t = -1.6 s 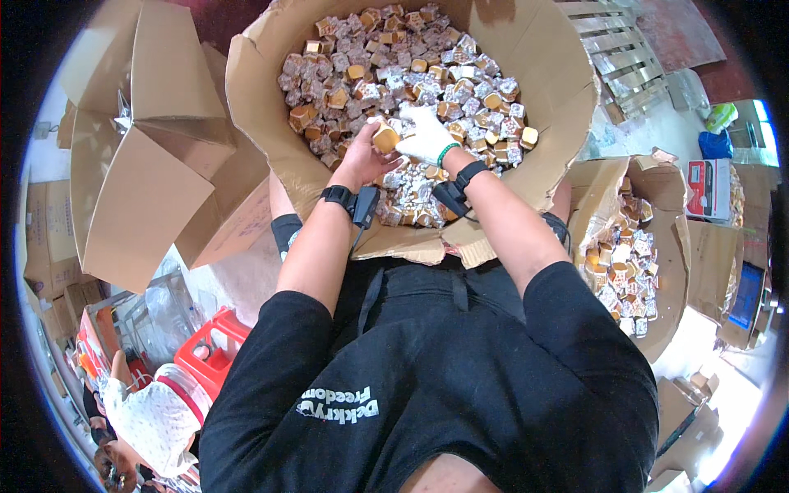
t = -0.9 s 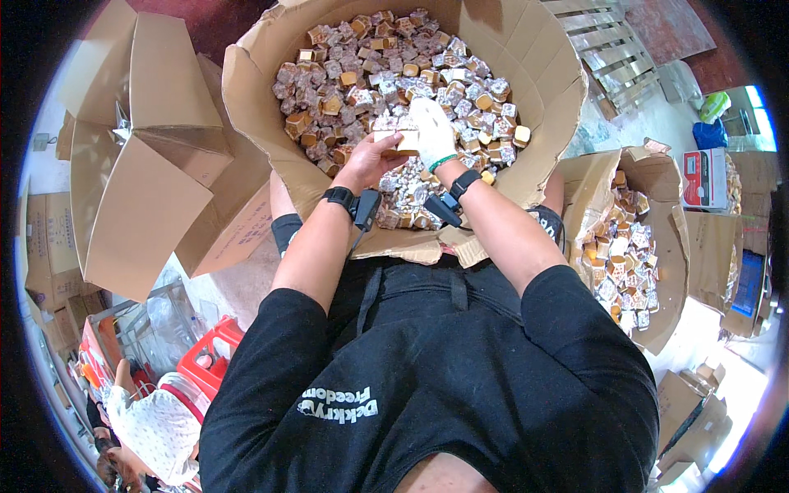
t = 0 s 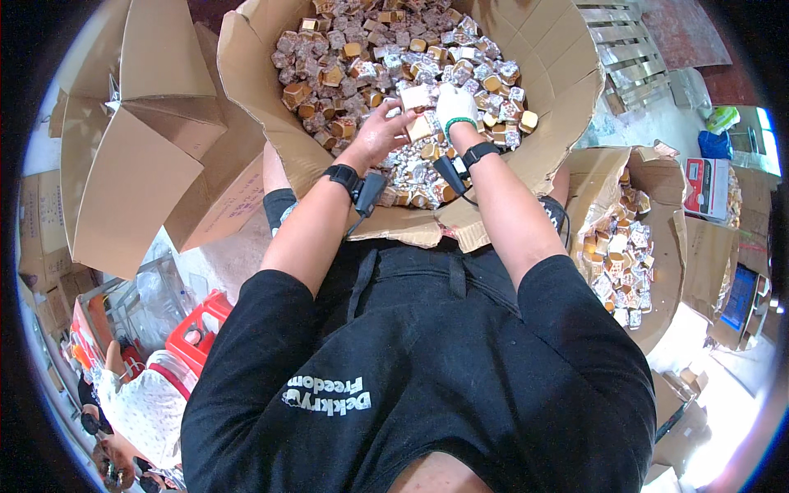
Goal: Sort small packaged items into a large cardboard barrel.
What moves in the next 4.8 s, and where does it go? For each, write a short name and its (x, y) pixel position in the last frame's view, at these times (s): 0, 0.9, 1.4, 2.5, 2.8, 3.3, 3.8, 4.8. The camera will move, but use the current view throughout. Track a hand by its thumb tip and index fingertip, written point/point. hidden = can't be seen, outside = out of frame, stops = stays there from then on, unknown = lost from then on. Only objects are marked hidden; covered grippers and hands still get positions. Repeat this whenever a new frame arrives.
bunch of gingerbread house ornaments: (418, 111) (397, 122) (416, 116) (396, 104) (611, 109) hidden hidden hidden
left hand: (417, 117)/(411, 108) (373, 106)/(389, 124) (413, 91)/(434, 108) (374, 96)/(401, 105) (405, 131)/(401, 142) (429, 132)/(424, 141) (439, 144)/(431, 154) (431, 143)/(423, 151)
right hand: (446, 84)/(444, 97) (411, 97)/(415, 108) (441, 99)/(447, 91) (387, 128)/(404, 79) (612, 115)/(637, 100) (609, 120)/(629, 106) (424, 97)/(436, 91) (459, 157)/(465, 145)

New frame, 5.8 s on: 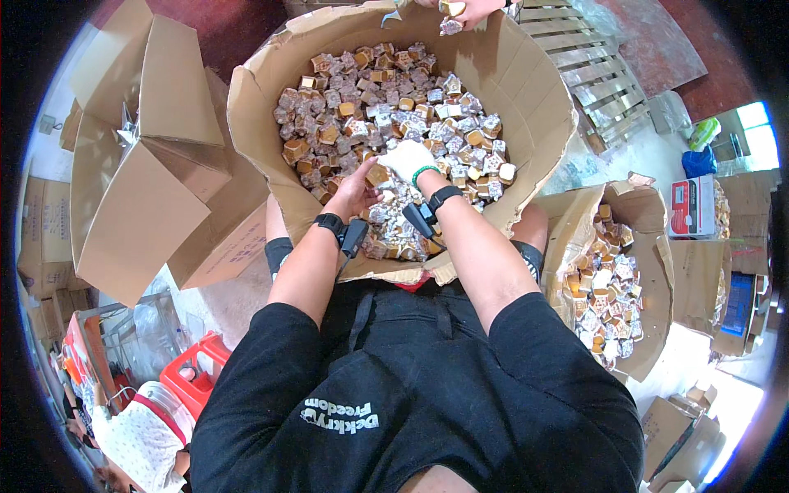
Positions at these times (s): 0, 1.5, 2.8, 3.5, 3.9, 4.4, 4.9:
bunch of gingerbread house ornaments: (380, 174) (353, 141) (384, 168) (383, 182) (386, 193) (393, 197) (380, 174)
left hand: (374, 157)/(377, 174) (360, 158)/(350, 141) (369, 157)/(368, 154) (361, 167)/(381, 177) (367, 172)/(384, 187) (380, 180)/(394, 195) (369, 163)/(388, 171)
right hand: (379, 157)/(397, 158) (392, 174)/(398, 174) (407, 145)/(403, 161) (401, 158)/(403, 168) (408, 166)/(409, 184) (420, 176)/(417, 192) (403, 171)/(407, 172)

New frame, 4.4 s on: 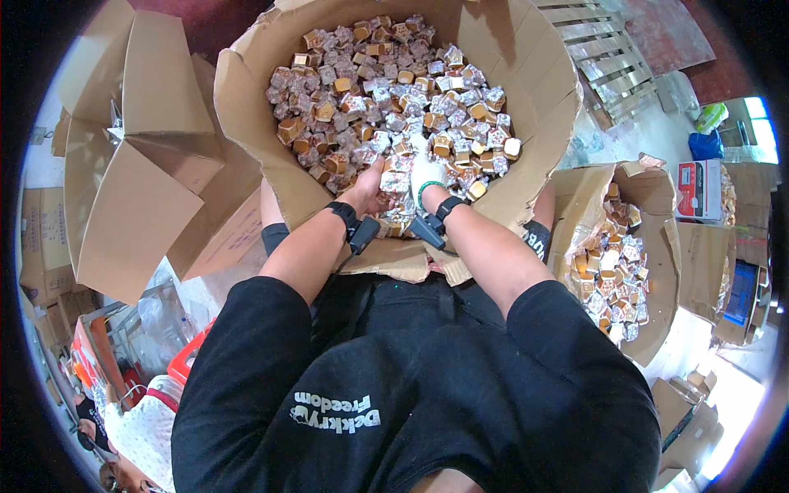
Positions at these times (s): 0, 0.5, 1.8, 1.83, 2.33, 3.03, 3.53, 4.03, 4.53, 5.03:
bunch of gingerbread house ornaments: (396, 174) (381, 151) (368, 156) (370, 163) hidden hidden hidden hidden hidden hidden
left hand: (381, 156)/(396, 171) (369, 139)/(390, 147) (368, 141)/(389, 148) (368, 142)/(389, 148) (420, 196)/(404, 203) (447, 181)/(444, 193) (481, 211)/(484, 202) (465, 200)/(472, 201) (459, 212)/(467, 210) (440, 224)/(449, 219)
right hand: (424, 152)/(421, 168) (406, 146)/(410, 147) (373, 187)/(374, 124) (374, 192)/(365, 127) (633, 239)/(653, 231) (272, 28)/(285, 27) (326, 117)/(340, 97) (293, 85)/(316, 65) (277, 84)/(316, 76) (284, 78)/(303, 82)

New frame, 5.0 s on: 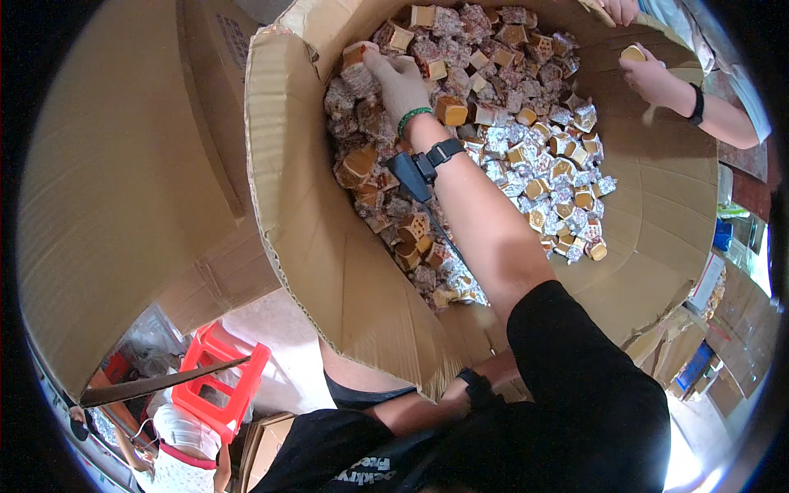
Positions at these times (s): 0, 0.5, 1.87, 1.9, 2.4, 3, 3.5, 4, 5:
bunch of gingerbread house ornaments: (359, 69) (356, 69) (517, 271) (517, 270) (514, 272) (501, 263) (491, 274) (507, 298) (601, 342)
left hand: (528, 364)/(531, 346) (543, 349)/(546, 329) (514, 250)/(494, 241) (520, 249)/(497, 239) (504, 252)/(519, 253) (491, 250)/(471, 245) (479, 250)/(502, 261) (492, 253)/(514, 266) (485, 243)/(490, 257)
right hand: (360, 62)/(379, 63) (332, 80)/(363, 61) (502, 315)/(542, 277) (507, 313)/(550, 275) (540, 261)/(534, 255) (539, 248)/(517, 239) (526, 225)/(513, 227) (489, 337)/(544, 276) (561, 338)/(637, 314)

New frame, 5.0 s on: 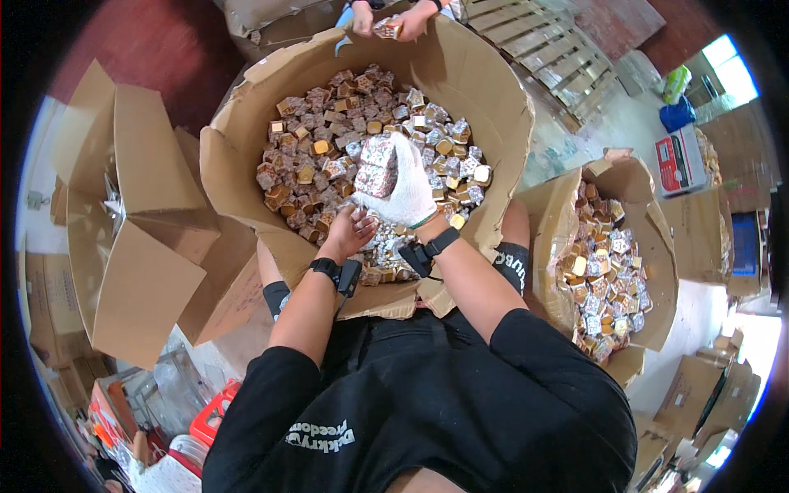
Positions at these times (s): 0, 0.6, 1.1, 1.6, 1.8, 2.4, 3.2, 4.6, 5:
bunch of gingerbread house ornaments: hidden hidden hidden hidden hidden hidden (442, 154) (355, 197) (351, 202)
left hand: (350, 204)/(363, 213) (354, 201)/(367, 210) (373, 222)/(375, 231) (387, 242)/(389, 251) (412, 238)/(417, 244) (418, 232)/(422, 236) (410, 217)/(418, 226) (327, 189)/(348, 188) (330, 199)/(350, 193)
right hand: (362, 193)/(395, 134) (618, 170)/(654, 186) (329, 93)/(354, 82) (426, 197)/(441, 186) (430, 186)/(446, 190) (429, 152)/(455, 153) (430, 156)/(453, 159) (356, 213)/(362, 205) (346, 232)/(356, 207)

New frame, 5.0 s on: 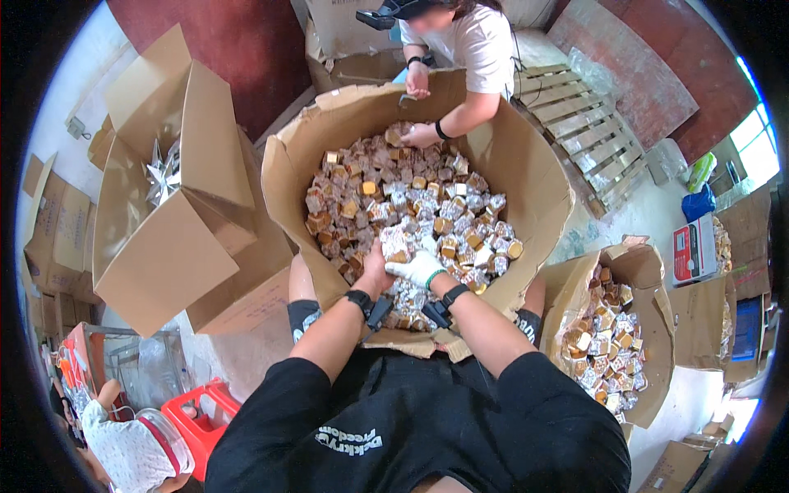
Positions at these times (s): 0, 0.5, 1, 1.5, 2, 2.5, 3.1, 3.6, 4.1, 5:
bunch of gingerbread house ornaments: (396, 245) (411, 249) (409, 266) (398, 255) (401, 232) (454, 210) hidden hidden hidden hidden
bunch of gingerbread house ornaments: hidden hidden hidden hidden hidden hidden hidden hidden (473, 216) (393, 250)
left hand: (378, 238)/(396, 237) (406, 242)/(400, 241) (394, 258)/(401, 272) (387, 243)/(402, 244) (383, 232)/(401, 234) (381, 248)/(390, 258) (413, 270)/(412, 277) (431, 285)/(436, 288) (453, 296)/(457, 299) (411, 260)/(417, 265)
right hand: (386, 270)/(399, 251) (431, 231)/(432, 242) (422, 250)/(424, 261) (408, 253)/(426, 227) (392, 255)/(415, 208) (432, 224)/(465, 195) (599, 238)/(612, 236) (457, 179)/(468, 179) (460, 211)/(497, 225) (398, 287)/(411, 240)

